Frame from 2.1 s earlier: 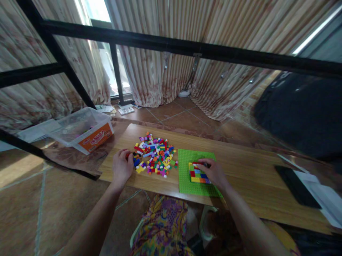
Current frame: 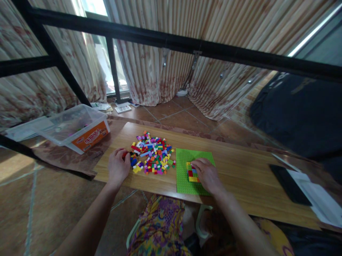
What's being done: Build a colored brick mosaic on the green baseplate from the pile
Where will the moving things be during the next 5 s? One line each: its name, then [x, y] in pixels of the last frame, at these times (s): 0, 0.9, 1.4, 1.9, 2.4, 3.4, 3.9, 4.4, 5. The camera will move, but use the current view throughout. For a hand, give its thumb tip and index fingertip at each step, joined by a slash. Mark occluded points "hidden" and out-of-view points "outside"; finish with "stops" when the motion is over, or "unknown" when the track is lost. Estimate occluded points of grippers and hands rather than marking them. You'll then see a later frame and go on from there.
right hand: [194, 165]/[189, 167] [196, 170]/[188, 167] [195, 172]/[188, 168] [193, 166]/[189, 169] [193, 165]/[192, 169] [188, 163]/[186, 165] [169, 169]/[165, 170] [170, 165]/[168, 162] [151, 160]/[151, 156]

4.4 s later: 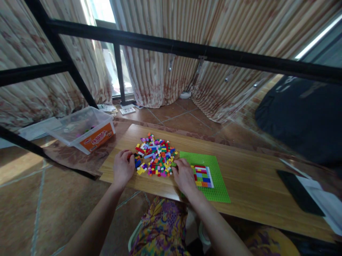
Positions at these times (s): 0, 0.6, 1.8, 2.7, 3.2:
right hand: [174, 167]/[172, 164] [155, 162]/[155, 158] [194, 166]/[191, 166] [192, 162]/[191, 166] [191, 164]/[190, 168]

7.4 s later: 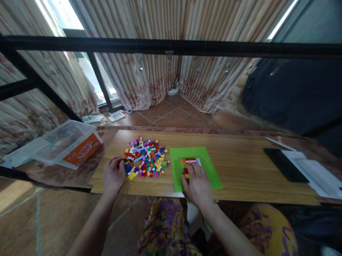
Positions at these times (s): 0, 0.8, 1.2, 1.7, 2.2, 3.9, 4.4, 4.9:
green baseplate: [193, 168] [195, 162] [200, 159] [190, 167] stops
small orange brick: [183, 161] [189, 166] [189, 168] [188, 171] [187, 174] stops
right hand: [184, 175]/[185, 166] [192, 157]/[196, 152] [196, 157]/[194, 150] [185, 166]/[183, 157] [179, 151]/[182, 145] [180, 153]/[181, 149] stops

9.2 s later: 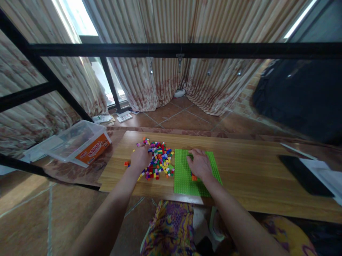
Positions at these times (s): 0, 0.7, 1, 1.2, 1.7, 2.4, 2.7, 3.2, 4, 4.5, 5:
left hand: [150, 152]/[151, 147] [148, 160]/[151, 159] [153, 164]/[153, 161] [157, 165]/[154, 160] [159, 167]/[158, 166] [156, 165]/[156, 165] [156, 162]/[155, 163] [158, 165]/[154, 158] [149, 160]/[149, 162] [155, 158]/[153, 158] [149, 160]/[146, 157]

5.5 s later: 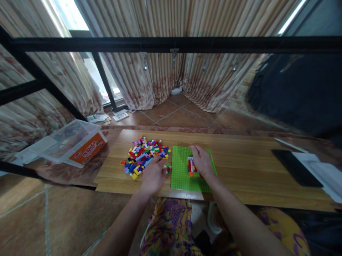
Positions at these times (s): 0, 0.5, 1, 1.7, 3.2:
small lime green brick: [168, 164] hidden hidden [106, 181] hidden
left hand: [164, 168]/[169, 163] [165, 165]/[169, 165] [163, 161]/[166, 158] [112, 168]/[114, 168] [132, 162]/[131, 166]

